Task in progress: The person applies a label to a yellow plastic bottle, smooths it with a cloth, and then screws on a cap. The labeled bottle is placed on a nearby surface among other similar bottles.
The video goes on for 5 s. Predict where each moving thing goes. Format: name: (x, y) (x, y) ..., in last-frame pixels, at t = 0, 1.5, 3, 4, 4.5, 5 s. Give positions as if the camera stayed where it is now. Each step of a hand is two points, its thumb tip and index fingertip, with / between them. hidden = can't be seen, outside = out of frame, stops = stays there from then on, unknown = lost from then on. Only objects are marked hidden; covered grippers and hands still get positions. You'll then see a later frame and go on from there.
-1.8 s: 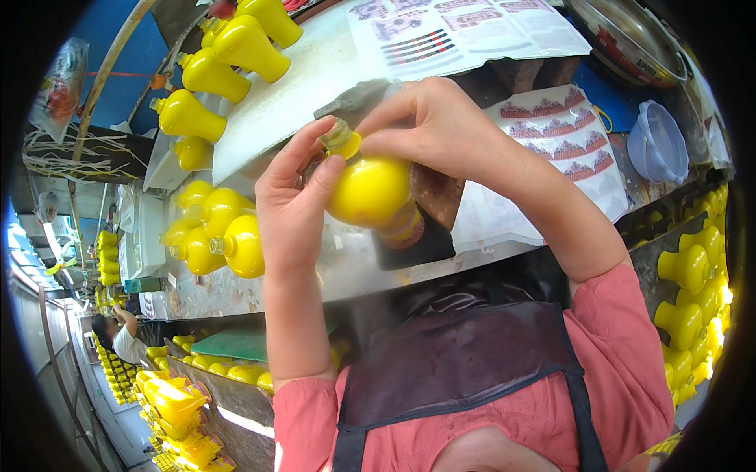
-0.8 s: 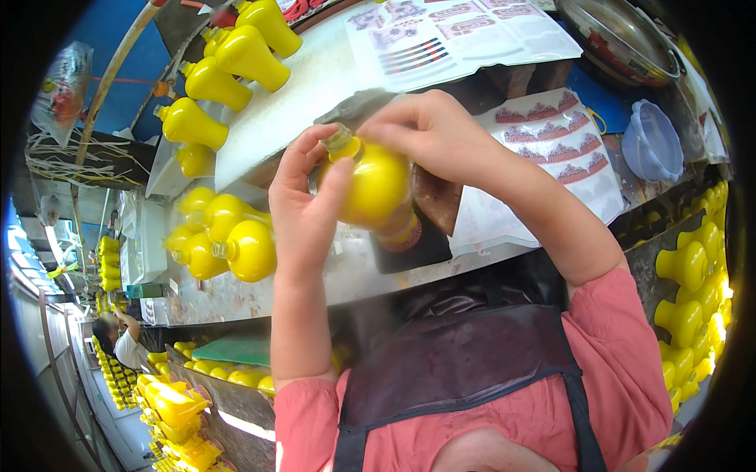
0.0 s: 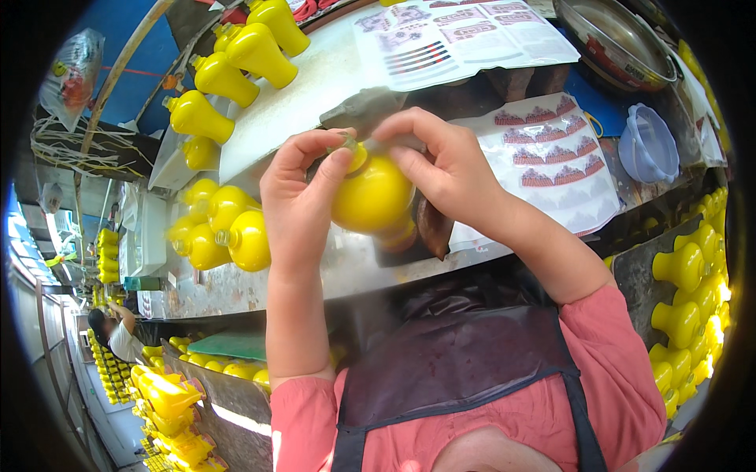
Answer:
brown fan-shaped squeegee: (433, 227) (433, 213) hidden (429, 197) (441, 205) (428, 190)
left hand: (351, 150)/(342, 139) (348, 173)/(332, 127) (362, 168)/(344, 153) (334, 170)/(319, 135) (328, 153)/(323, 137) (338, 170)/(321, 132)
right hand: (396, 150)/(382, 134) (365, 163)/(365, 142) (402, 187)/(391, 172) (359, 152)/(356, 145) (373, 150)/(365, 142) (356, 153)/(360, 145)

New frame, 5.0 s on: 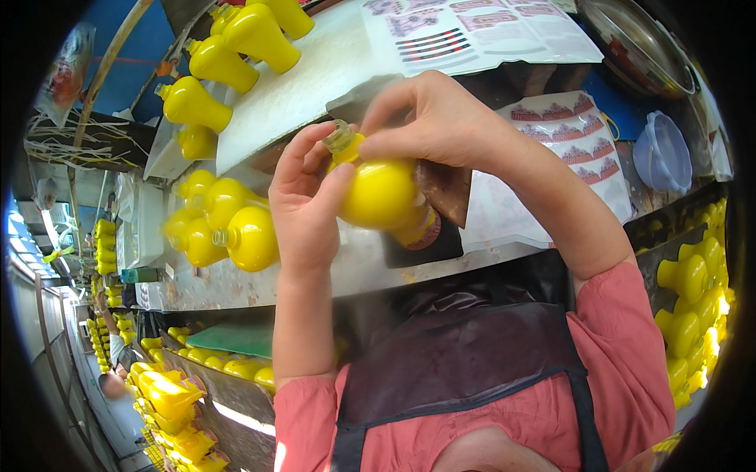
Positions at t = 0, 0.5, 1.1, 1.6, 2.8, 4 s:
yellow bottle with red decal band: (380, 192) (383, 192) (377, 170) (384, 195) (400, 216) (191, 447)
brown fan-shaped squeegee: (446, 192) (451, 188) (452, 206) (453, 223) hidden hidden
right hand: (369, 149)/(372, 139) (372, 150)/(375, 141) (386, 196)/(348, 181) (404, 138)/(382, 123) (421, 210)/(393, 206) (410, 97)/(398, 98)

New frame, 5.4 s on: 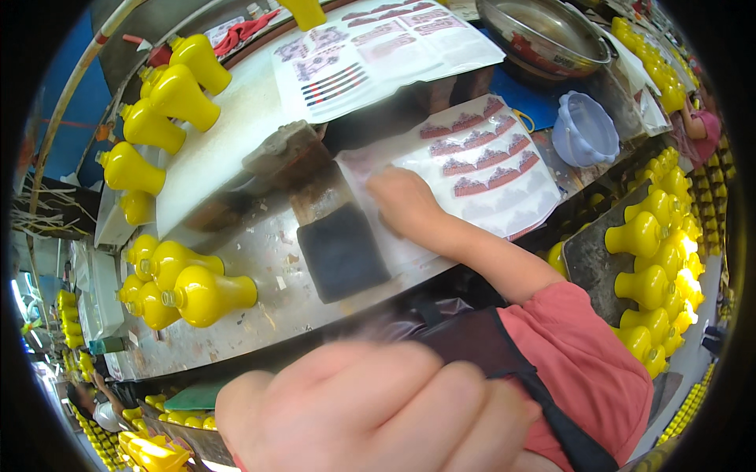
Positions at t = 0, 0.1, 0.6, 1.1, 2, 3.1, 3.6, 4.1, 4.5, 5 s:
left hand: (451, 394)/(456, 391) (469, 394)/(476, 384) (497, 453)/(504, 431) (327, 290)/(319, 261) (297, 303)/(271, 288) (304, 297)/(279, 287) (305, 301)/(287, 291) (308, 302)/(290, 290) stops
right hand: (378, 192)/(374, 191) (366, 200)/(360, 195) (356, 258)/(337, 237) (392, 278)/(371, 264) (464, 234)/(468, 235) unknown

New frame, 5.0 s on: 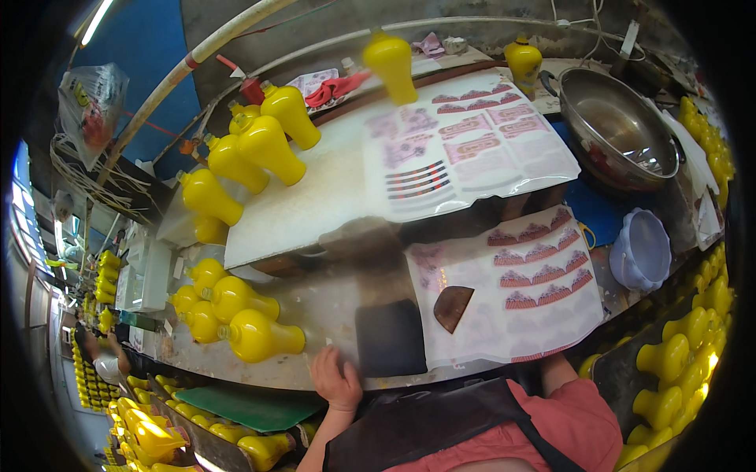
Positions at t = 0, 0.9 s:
left hand: (347, 364)/(337, 349) (405, 369)/(404, 350)

